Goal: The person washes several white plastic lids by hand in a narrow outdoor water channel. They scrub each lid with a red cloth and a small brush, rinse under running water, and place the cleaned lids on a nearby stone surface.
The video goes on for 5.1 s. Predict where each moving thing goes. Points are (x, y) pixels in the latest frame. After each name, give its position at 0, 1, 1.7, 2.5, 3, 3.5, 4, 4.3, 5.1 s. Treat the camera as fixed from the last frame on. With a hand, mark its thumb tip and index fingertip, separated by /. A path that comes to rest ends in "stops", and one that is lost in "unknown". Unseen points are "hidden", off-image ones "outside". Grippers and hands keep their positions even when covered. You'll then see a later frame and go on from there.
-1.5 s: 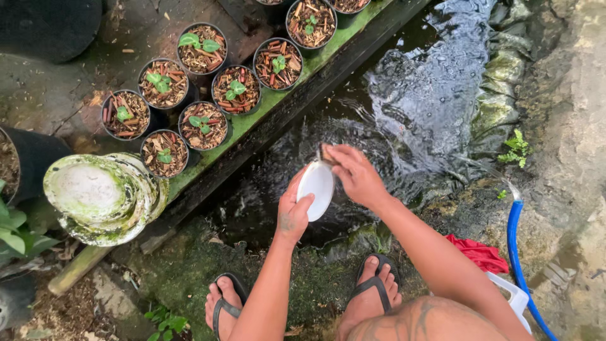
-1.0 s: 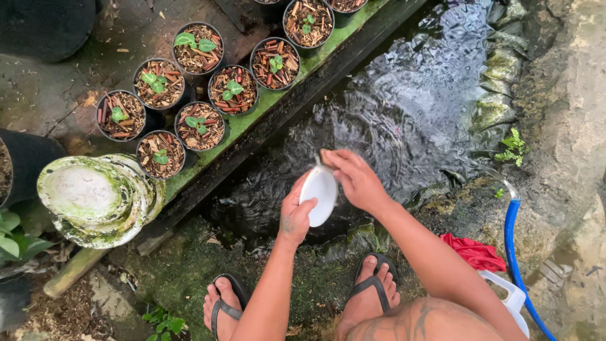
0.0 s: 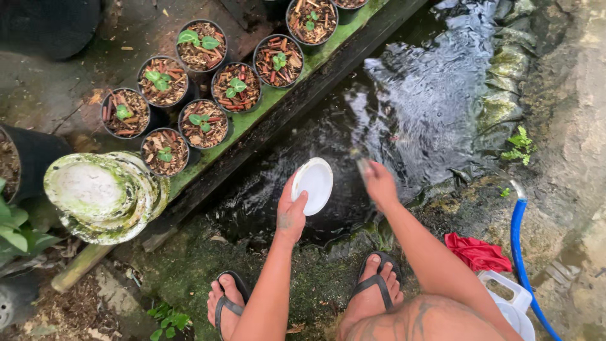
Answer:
white plastic lid: (313, 187) (320, 187) (318, 196) (301, 212) (298, 201) (300, 201) (320, 197) (310, 192) (320, 191)
small wooden scrub brush: (364, 170) (328, 156) (374, 176) (385, 168) (354, 187) (321, 184) (336, 165) (355, 174) (309, 180)
left hand: (306, 193)/(301, 173) (314, 202)/(316, 172) (312, 202)/(306, 177) (292, 211)/(290, 192) (294, 196)/(292, 191) (291, 206)/(280, 184) (310, 205)/(303, 192) (301, 193)/(296, 180) (316, 191)/(314, 168)
right hand: (367, 168)/(368, 160) (333, 181)/(324, 164) (377, 169)/(377, 164) (380, 170)/(384, 164) (358, 180)/(357, 176) (327, 185)/(325, 175) (342, 164)/(338, 151) (358, 168)/(359, 160) (334, 188)/(311, 179)

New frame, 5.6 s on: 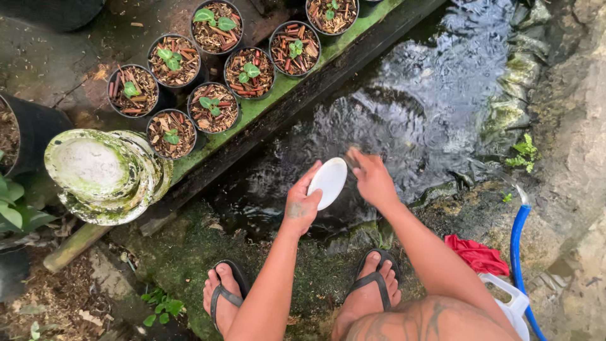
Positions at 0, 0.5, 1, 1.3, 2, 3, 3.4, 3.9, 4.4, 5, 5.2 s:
white plastic lid: (328, 183) (313, 185) (305, 194) (308, 190) (318, 191) (326, 185) (324, 187) (318, 184) (321, 186) (314, 181) (316, 183)
small wooden scrub brush: (352, 157) (338, 187) (391, 181) (324, 196) (344, 169) (356, 168) (343, 167) (372, 178) (330, 157) (340, 170) (341, 163)
left hand: (322, 191)/(322, 164) (310, 191)/(311, 170) (296, 195)/(293, 181) (306, 197)/(306, 178) (306, 198)/(301, 174) (314, 200)/(317, 170) (321, 205)/(313, 172) (310, 187)/(307, 169) (317, 193)/(316, 172) (304, 191)/(298, 174) (307, 192)/(300, 175)
right hand: (357, 173)/(354, 152) (348, 184)/(335, 174) (392, 175)/(395, 168) (334, 193)/(322, 183) (350, 172)/(345, 156) (355, 171)/(357, 155) (348, 166)/(345, 153) (374, 173)/(372, 167) (333, 180)/(326, 159) (349, 166)/(343, 157) (351, 162)/(347, 151)

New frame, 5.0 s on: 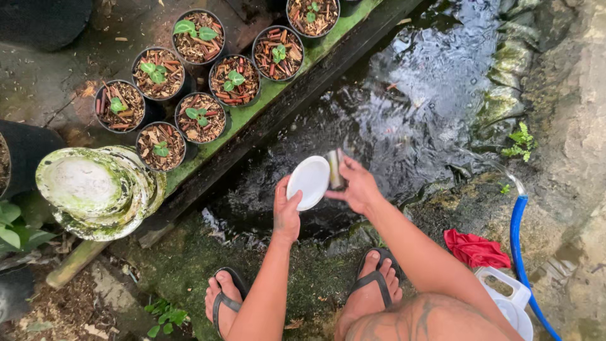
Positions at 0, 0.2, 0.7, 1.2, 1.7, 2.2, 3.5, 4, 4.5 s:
white plastic lid: (309, 183) (311, 184) (310, 181) (317, 177) (309, 183) (308, 182) (300, 208) (307, 187) (309, 204)
small wooden scrub brush: (335, 170) (336, 163) (336, 172) (309, 181) (471, 167) (482, 174) (292, 183) (552, 178) (543, 204)
left hand: (300, 193)/(292, 177) (303, 194)/(295, 177) (306, 192)/(304, 170) (309, 189)/(307, 173) (291, 187)/(278, 174) (287, 192)/(306, 194) (287, 193)/(297, 192) (294, 198)/(285, 178) (299, 202)/(291, 196)
right hand: (343, 166)/(338, 157) (346, 161)/(342, 150) (343, 176)/(340, 161) (316, 196)/(305, 181) (462, 183)/(478, 151) (474, 191)/(491, 190) (304, 205)/(299, 182) (541, 196)/(570, 181) (511, 216)/(520, 209)

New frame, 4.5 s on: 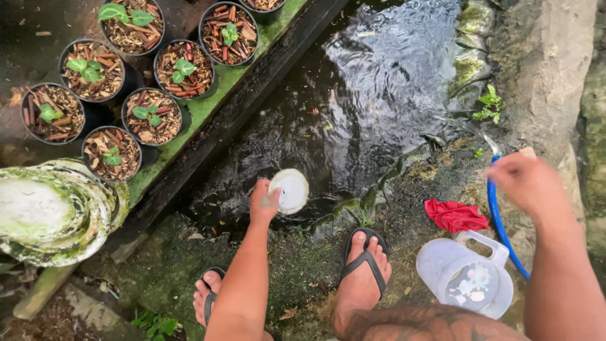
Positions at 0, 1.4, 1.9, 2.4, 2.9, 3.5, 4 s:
white plastic lid: (289, 191) (266, 187) (284, 185) (276, 167) (286, 171) (281, 172) (274, 172)
red cloth: (455, 215) (252, 163) (291, 173) (298, 200) (296, 187) (279, 179) (305, 174)
left hand: (278, 190)/(269, 185) (277, 196)/(270, 168) (287, 204)/(284, 167) (285, 182)/(271, 153) (270, 165)/(275, 151) (262, 165)/(273, 152) (256, 169)/(261, 156)
right hand: (489, 178)/(498, 170) (273, 177)/(261, 172) (294, 169)/(287, 161) (288, 179)/(285, 193) (290, 167)/(288, 175) (285, 184)/(274, 175) (318, 187)/(315, 182)

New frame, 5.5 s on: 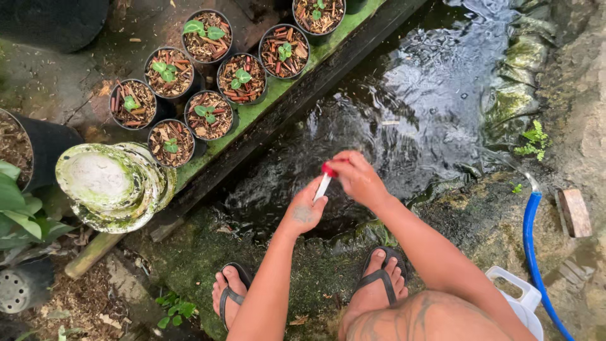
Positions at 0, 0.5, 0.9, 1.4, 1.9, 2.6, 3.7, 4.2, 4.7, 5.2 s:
white plastic lid: (323, 186) (326, 186) (325, 191) (323, 188) (324, 191) (327, 186) (323, 188) (330, 193) (329, 198) (360, 182)
red cloth: (329, 170) (342, 165) (327, 168) (328, 172) (332, 170) (341, 160) (323, 162) (328, 160) (363, 192) (387, 195)
left hand: (324, 198)/(324, 175) (323, 208)/(325, 181) (326, 192)/(328, 177) (326, 190)/(326, 176) (328, 192)/(325, 176) (325, 192)/(327, 180) (318, 195)/(314, 161) (324, 200)/(326, 165) (312, 199)/(316, 173) (282, 219)/(273, 207)
right hand: (336, 173)/(326, 165) (345, 164)/(341, 157) (336, 173)/(330, 163) (339, 171)/(333, 164) (341, 171)/(337, 165) (347, 165)/(340, 156) (335, 173)/(322, 162) (339, 173)/(328, 166) (348, 184)/(349, 189) (377, 174)/(385, 180)

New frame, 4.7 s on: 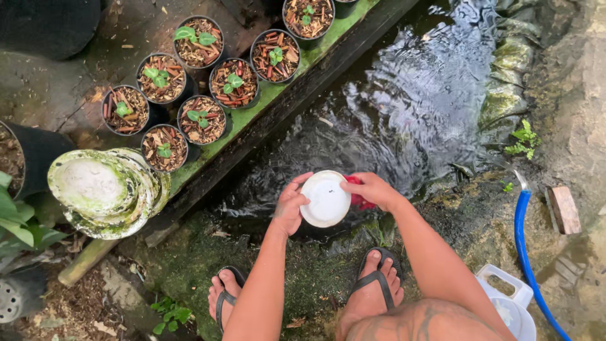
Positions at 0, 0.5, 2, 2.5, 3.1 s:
white plastic lid: (325, 199) (355, 183) (426, 123) (457, 190) outside
red cloth: (358, 192) (382, 196) (501, 219) (504, 219) outside
left hand: (308, 200)/(312, 174) (278, 222)/(269, 210) (393, 128)/(391, 113) (430, 176)/(437, 167) (315, 152)/(313, 142)
right hand: (343, 185)/(345, 190) (373, 175)/(381, 181) (495, 192)/(504, 178) (486, 210)/(486, 200) outside

